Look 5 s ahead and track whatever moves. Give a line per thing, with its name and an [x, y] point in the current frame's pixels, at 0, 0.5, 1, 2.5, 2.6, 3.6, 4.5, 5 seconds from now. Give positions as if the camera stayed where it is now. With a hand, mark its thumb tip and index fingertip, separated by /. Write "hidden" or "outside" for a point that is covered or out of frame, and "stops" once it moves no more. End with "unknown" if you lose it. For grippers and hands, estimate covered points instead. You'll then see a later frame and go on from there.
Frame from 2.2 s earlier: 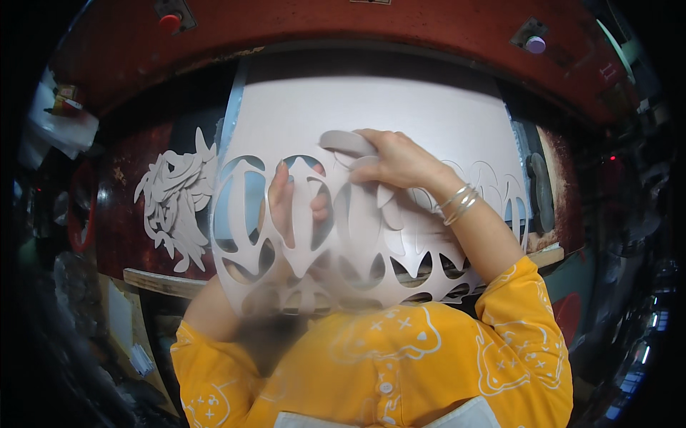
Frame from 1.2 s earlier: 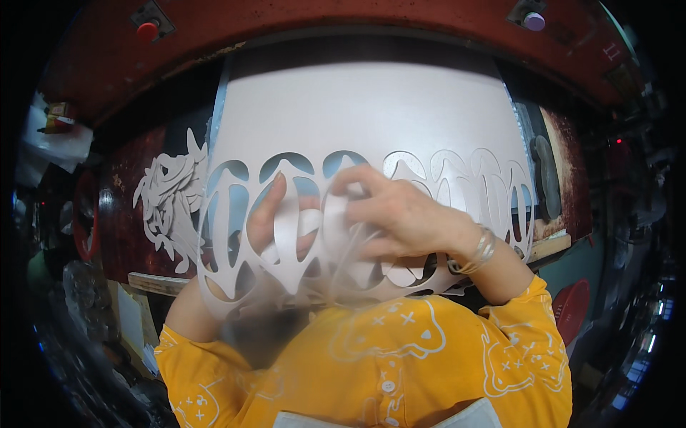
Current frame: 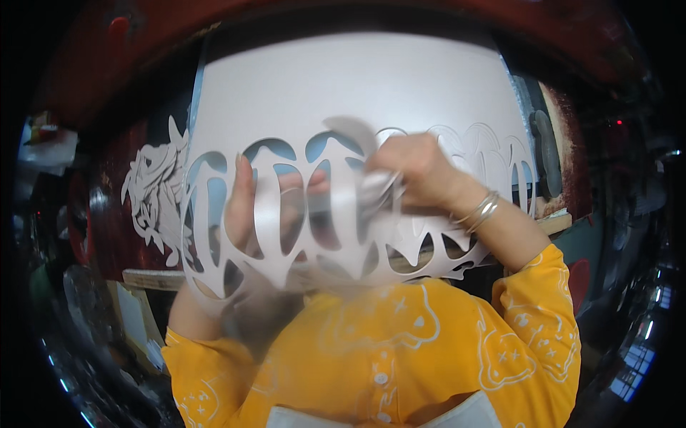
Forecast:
large pale pink sheet with cut-outs: [345, 155] [263, 186] [263, 186] [418, 158] [417, 158] [390, 158] [406, 159] [427, 156]
bunch of pale curved cut pieces: [373, 171] [151, 131] [144, 183] hidden hidden hidden hidden hidden
bunch of pale curved cut pieces: hidden hidden hidden hidden hidden [411, 96] [382, 106] [514, 95]
left hand: [250, 154]/[326, 180] [138, 206]/[146, 195] [240, 266]/[251, 245] [350, 197]/[349, 233] [350, 196]/[349, 233] [370, 173]/[358, 151] [377, 173]/[360, 156] [424, 188]/[403, 176]
right hand: [377, 179]/[376, 161] [146, 159]/[164, 160] [190, 148]/[195, 101] [428, 219]/[413, 214] [428, 217]/[413, 213] [420, 113]/[412, 97] [384, 129]/[387, 123] [505, 102]/[493, 113]

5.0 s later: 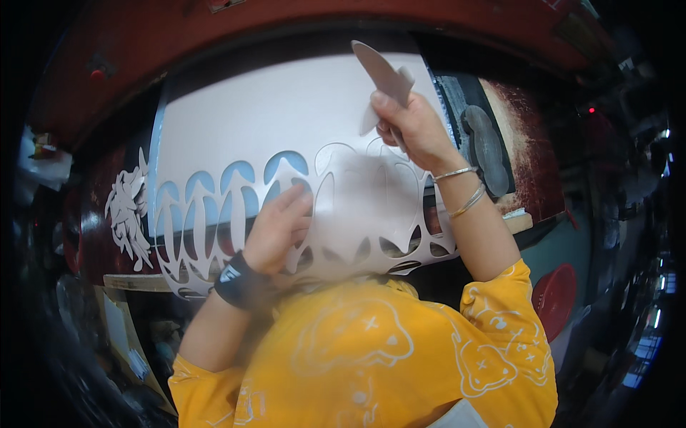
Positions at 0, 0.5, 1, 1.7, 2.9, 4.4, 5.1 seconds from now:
large pale pink sheet with cut-outs: [298, 166] [295, 159] [309, 147] [331, 137] [305, 170] [314, 166] [314, 164]
bunch of pale curved cut pieces: [388, 88] [320, 144] [335, 188] [319, 228] [467, 173] [404, 220] [431, 161]
left hand: [312, 197]/[310, 190] [309, 190]/[325, 167] [294, 182]/[323, 178] [290, 215]/[300, 188] [337, 244]/[332, 223] [341, 184]/[393, 205] [327, 192]/[364, 205]
right hand: [372, 98]/[371, 113] [337, 160]/[321, 138] [364, 215]/[337, 199] [322, 214]/[319, 214] [440, 161]/[439, 129] [412, 229]/[406, 182] [433, 164]/[420, 139]

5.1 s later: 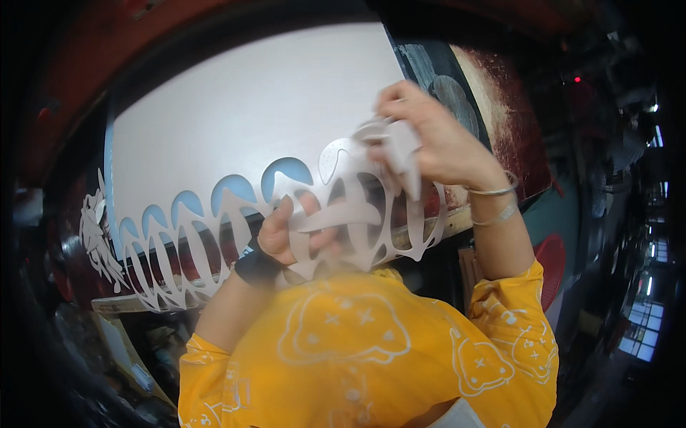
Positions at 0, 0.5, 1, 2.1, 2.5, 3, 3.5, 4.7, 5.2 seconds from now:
large pale pink sheet with cut-outs: [257, 166] [259, 166] [274, 155] [260, 163] [261, 162] [154, 194] stops
bunch of pale curved cut pieces: [394, 144] [346, 231] [487, 158] [408, 184] [417, 186] [126, 133] [109, 209] hidden hidden
dark gray sole-shaped cutting die: [454, 109] [454, 109] [454, 109] [454, 109] [454, 109] hidden hidden [458, 108] [244, 117]
left hand: [274, 196]/[316, 206] [271, 188]/[320, 199] [258, 259]/[260, 197] [403, 214]/[402, 184] [405, 219]/[411, 185] [272, 261]/[276, 218] [150, 302]/[132, 290] [139, 235]/[127, 215] [140, 232]/[133, 216]
right hand: [393, 152]/[375, 123] [370, 225]/[340, 187] [477, 152]/[464, 124] [412, 177]/[388, 157] [412, 177]/[400, 156] [90, 165]/[99, 157] [96, 217]/[75, 178] [453, 140]/[464, 107] [257, 165]/[252, 109]

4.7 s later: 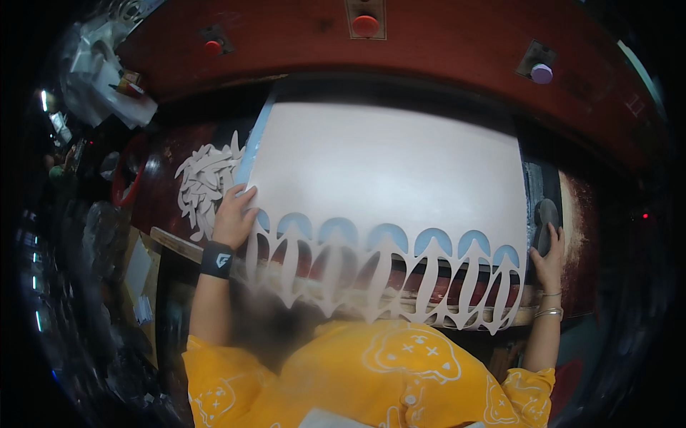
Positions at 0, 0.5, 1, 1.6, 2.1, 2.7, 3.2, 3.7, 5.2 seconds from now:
dark gray sole-shaped cutting die: [547, 227] [401, 180] [280, 151] [257, 149] [251, 152] [254, 154] [252, 156] [250, 155] [250, 189]
left hand: [254, 210]/[252, 188] [259, 209]/[261, 193] [260, 213]/[261, 194] [259, 214]/[257, 194] [257, 214]/[256, 195] [258, 214]/[256, 194] [256, 215]/[256, 195] [258, 215]/[256, 194] [259, 254]/[253, 233]
right hand: [535, 252]/[551, 227] [425, 221]/[430, 178] [297, 178]/[299, 140] [272, 170]/[280, 137] [270, 157]/[282, 137] [269, 173]/[282, 138] [268, 177]/[279, 141] [268, 176]/[279, 141] [595, 183]/[625, 204]

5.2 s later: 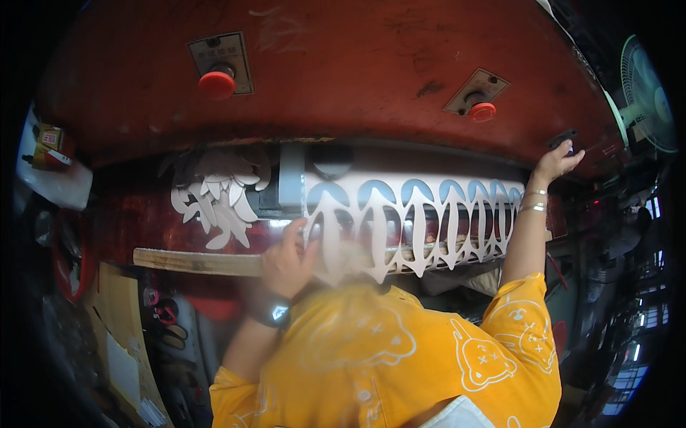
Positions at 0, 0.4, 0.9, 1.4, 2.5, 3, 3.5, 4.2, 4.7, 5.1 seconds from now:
dark gray sole-shaped cutting die: [332, 160] [332, 160] [332, 160] [332, 160] [368, 129] [370, 148] hidden hidden [367, 143] [412, 135]
left hand: [316, 243]/[304, 220] [311, 238]/[299, 217] [309, 234]/[299, 214] [313, 237]/[302, 206] [317, 259]/[309, 219] [311, 247]/[302, 212] [310, 238]/[301, 208] [308, 236]/[300, 207] [314, 250]/[304, 226] [317, 257]/[308, 230]
right hand: [567, 136]/[582, 146] [547, 188]/[559, 182] [421, 263]/[426, 242] [434, 182]/[435, 168] [356, 147]/[361, 112] [520, 113]/[541, 115] [528, 177]/[536, 169] [424, 267]/[425, 246] [351, 145]/[365, 112] [399, 143]/[404, 114]

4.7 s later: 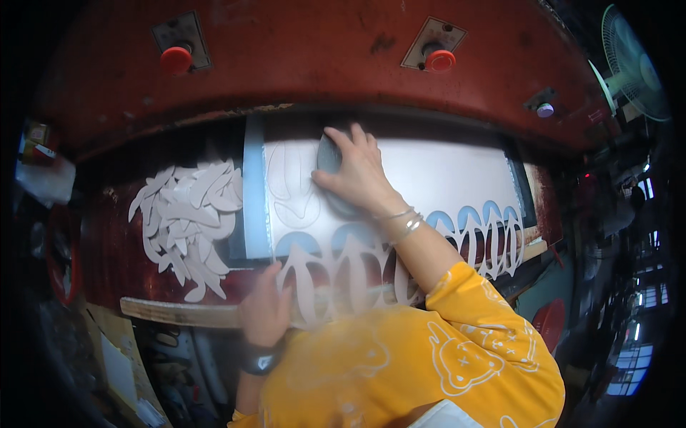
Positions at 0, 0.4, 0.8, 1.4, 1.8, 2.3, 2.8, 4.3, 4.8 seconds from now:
dark gray sole-shaped cutting die: [338, 171] [391, 157] [387, 161] [392, 186] [391, 182] [389, 176] [386, 170] [432, 184] [432, 184]
left hand: [289, 293]/[276, 268] [292, 300]/[280, 273] [292, 303]/[282, 275] [279, 286]/[267, 259] [275, 277]/[262, 255] [268, 270]/[256, 249] [270, 284]/[258, 260] [263, 280]/[258, 284] [263, 272]/[258, 276]
right hand: [320, 175]/[335, 131] [376, 167]/[383, 128] [372, 172]/[380, 132] [567, 129]/[579, 141] [437, 283]/[437, 260] [427, 291]/[439, 258] [379, 175]/[393, 129] [565, 128]/[581, 136] [444, 278]/[447, 254]

